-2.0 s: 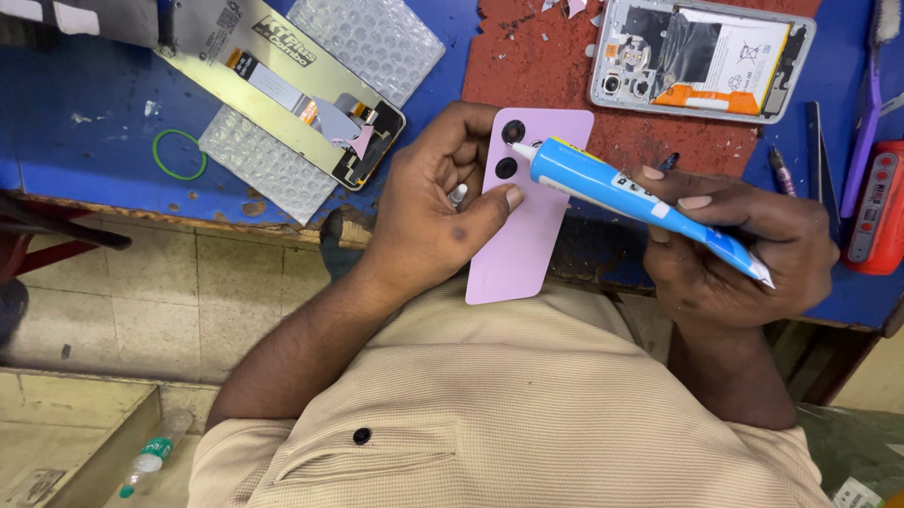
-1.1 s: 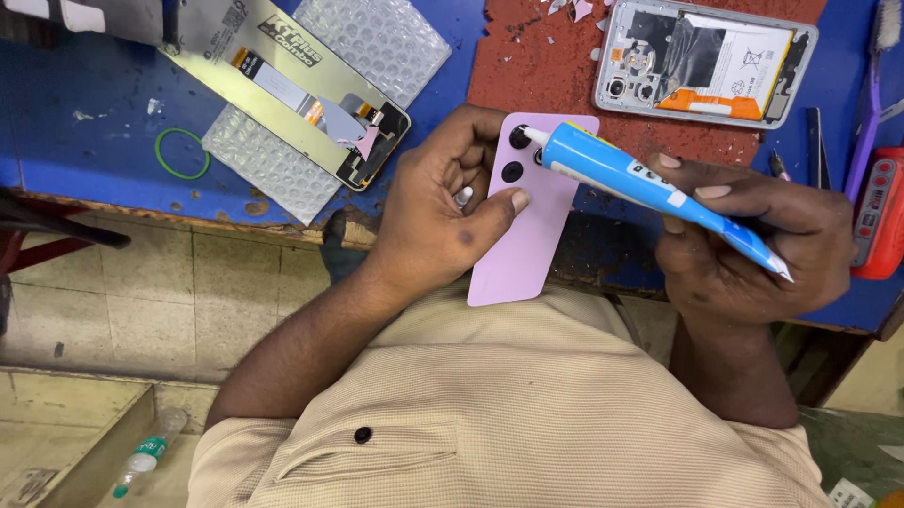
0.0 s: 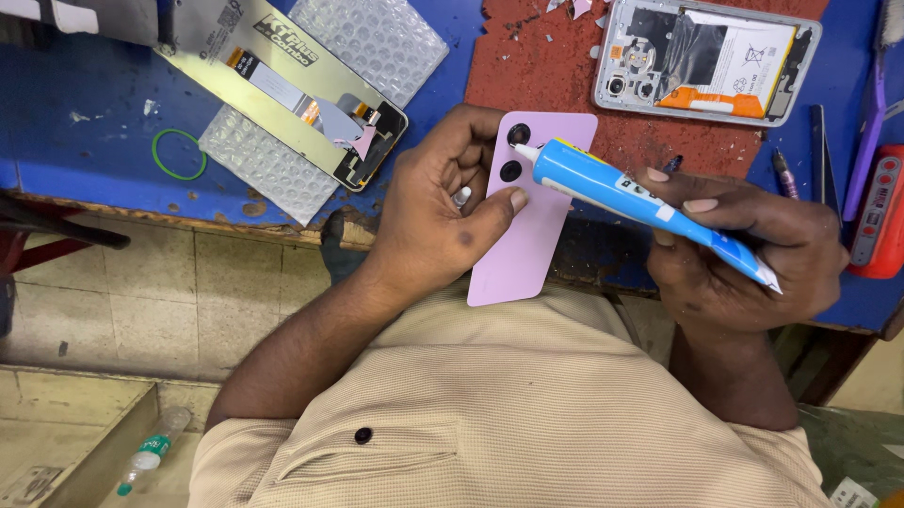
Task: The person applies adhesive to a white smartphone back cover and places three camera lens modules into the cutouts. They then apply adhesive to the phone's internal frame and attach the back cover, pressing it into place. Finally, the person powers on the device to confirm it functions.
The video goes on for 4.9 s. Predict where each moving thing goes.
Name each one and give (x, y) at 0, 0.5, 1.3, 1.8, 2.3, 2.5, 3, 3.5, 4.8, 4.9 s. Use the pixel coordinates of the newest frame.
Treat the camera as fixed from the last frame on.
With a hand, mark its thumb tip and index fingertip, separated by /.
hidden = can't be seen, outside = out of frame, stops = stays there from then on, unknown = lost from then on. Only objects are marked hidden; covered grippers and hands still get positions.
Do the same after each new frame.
blue glue tube: (640, 203) (646, 205) (659, 193) (663, 181) (655, 183) (648, 188) (651, 201) (665, 192) (643, 203) (641, 203)
left hand: (520, 193)/(521, 136) (519, 192)/(520, 136) (518, 192)/(517, 135) (518, 194)/(518, 140) (523, 195)/(522, 140) (525, 195)/(524, 138) (523, 193)/(521, 136) (520, 193)/(518, 135) (521, 196)/(509, 84) (522, 196)/(509, 84)
right hand: (654, 227)/(716, 195) (661, 220)/(727, 197) (674, 214)/(745, 193) (679, 184)/(750, 182) (668, 192)/(735, 173) (662, 196)/(726, 179) (668, 207)/(723, 188) (680, 190)/(750, 188) (658, 205)/(729, 191) (656, 203)/(718, 193)

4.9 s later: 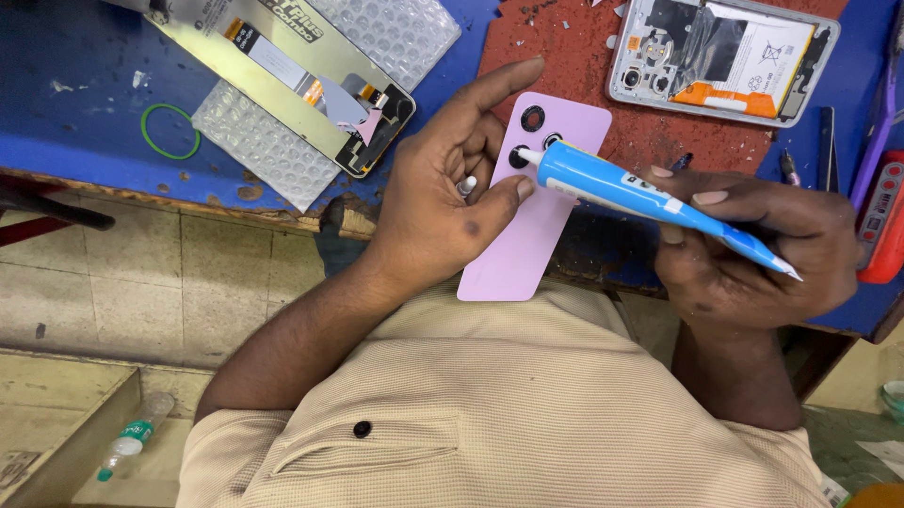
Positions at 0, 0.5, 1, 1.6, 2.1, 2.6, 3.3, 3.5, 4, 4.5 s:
right hand: (667, 201)/(729, 193) (670, 198)/(720, 200) (673, 216)/(727, 198) (680, 200)/(745, 192) (672, 189)/(732, 184) (661, 212)/(709, 196) (676, 208)/(727, 198) (677, 210)/(732, 194) (675, 198)/(747, 192) (670, 195)/(718, 188)

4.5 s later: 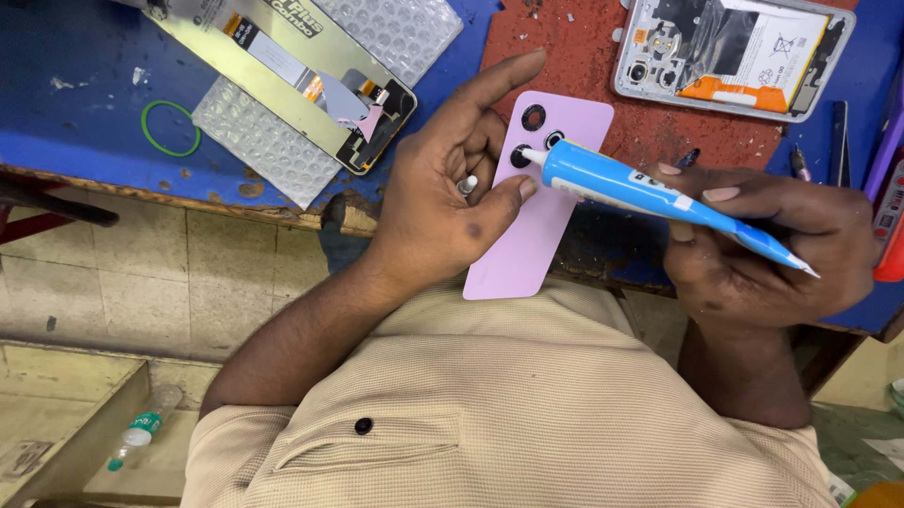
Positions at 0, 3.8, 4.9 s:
pink phone back cover: (535, 196) (527, 185) (522, 183)
blue glue tube: (660, 199) hidden outside
small white glue cap: (468, 185) (449, 170) (446, 172)
round black camera lens: hidden outside (673, 92)
left hand: (524, 188)/(520, 66) (513, 170)/(505, 46) (508, 168)/(495, 53)
right hand: (676, 192)/(725, 185) outside (675, 110)/(691, 62)

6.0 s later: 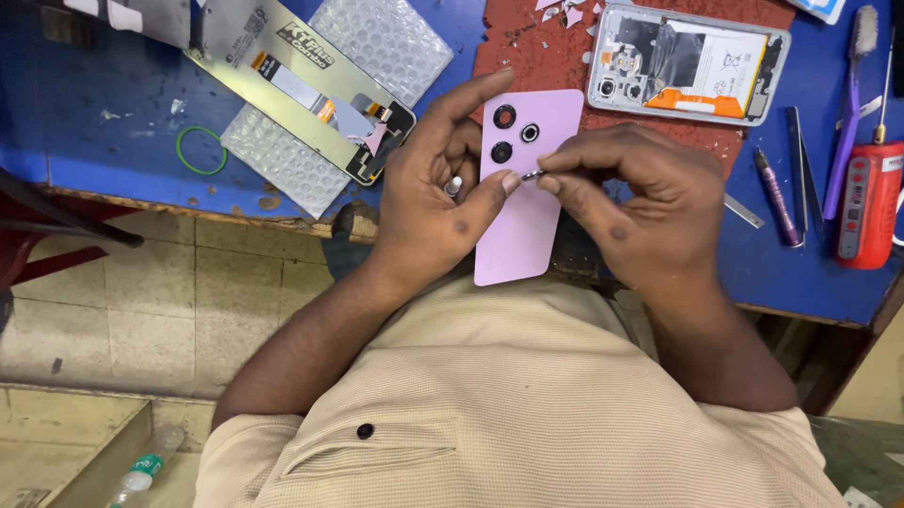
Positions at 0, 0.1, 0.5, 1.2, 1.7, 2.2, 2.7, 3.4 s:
round black camera lens: (533, 175) (527, 181) (549, 236) (527, 177) (506, 163) stops
left hand: (513, 181)/(493, 83) (512, 181)/(490, 87) (501, 190)/(478, 99) (510, 188)/(493, 94) (514, 188)/(499, 95) (518, 191)/(495, 91) (511, 196)/(496, 89) (505, 200)/(499, 92)
right hand: (550, 179)/(558, 159) (546, 187)/(553, 167) (561, 239)/(571, 224) (539, 181)/(552, 167) (520, 164)/(528, 148) (544, 154)/(561, 146) (515, 174)/(530, 148) (509, 175)/(529, 156)

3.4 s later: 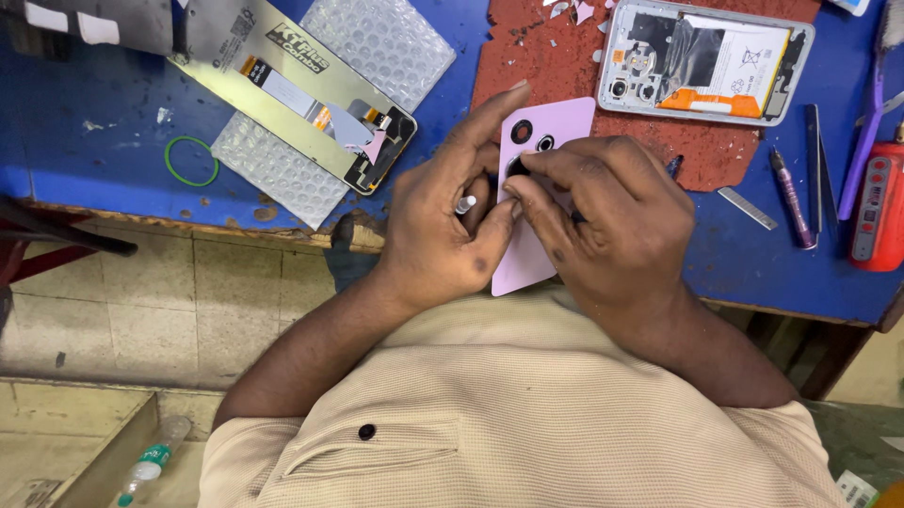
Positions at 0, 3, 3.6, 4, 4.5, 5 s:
pink phone back cover: (537, 198) (518, 190) (523, 207) (531, 213) (542, 224) (536, 202)
small white glue cap: (465, 205) (429, 196) (446, 203) (447, 211) (452, 221) (437, 207)
round black camera lens: (517, 169) (492, 155) (509, 170) (514, 184) (528, 201) (505, 170)
round black camera lens: hidden hidden (508, 148) (528, 150) (543, 164) (507, 131)
left hand: (510, 205)/(505, 96) (498, 169)/(490, 115) (515, 178)/(510, 135) (521, 190)/(515, 152) (533, 205)/(528, 184) (510, 178)/(501, 160)
right hand: (515, 180)/(536, 162) (619, 32)/(618, 17) (523, 142)/(527, 121) (554, 150)/(569, 89) (540, 181)/(550, 157) (587, 157)/(580, 85)

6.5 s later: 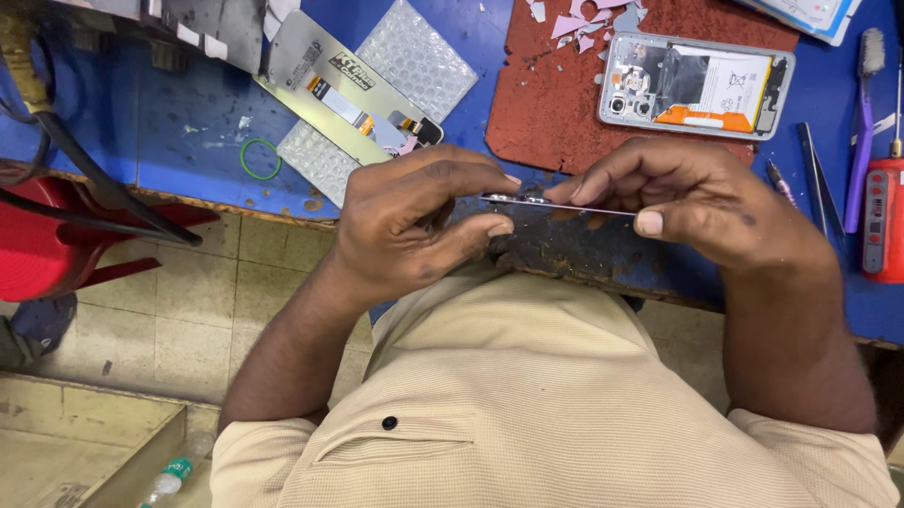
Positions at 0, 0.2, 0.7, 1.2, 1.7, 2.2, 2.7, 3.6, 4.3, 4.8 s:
pink phone back cover: (562, 206) (557, 209) (543, 198) (531, 202) (525, 200) (578, 240) (663, 209) outside (812, 124) (779, 82)
blue glue tube: (802, 13) (802, 13) (802, 13) (802, 13) (802, 13) (802, 13) (802, 13) hidden hidden (705, 94)
round black camera lens: (535, 200) (533, 196) (536, 191) (531, 198) (531, 196) (531, 233) hidden hidden hidden hidden
round black camera lens: (499, 198) (497, 194) (502, 193) (502, 198) (504, 197) (495, 229) hidden hidden hidden hidden
open phone frame with battery: (696, 86) (696, 86) (696, 86) (696, 86) (696, 86) (696, 86) (696, 86) (657, 116) (627, 129) (627, 129)
left hand: (509, 225)/(503, 181) (507, 214)/(501, 181) (507, 205)/(498, 186) (510, 212)/(500, 189) (501, 206)/(502, 187) (488, 227)/(495, 205) (491, 179)/(493, 166) (626, 172)/(696, 48) unknown
right hand: (642, 223)/(591, 200) (641, 220)/(589, 201) (559, 238)/(572, 181) (531, 211)/(542, 187) (525, 201)/(542, 186) (622, 298)/(583, 229) (758, 273)/(682, 192) outside (820, 160)/(863, 92) (797, 120)/(866, 59)

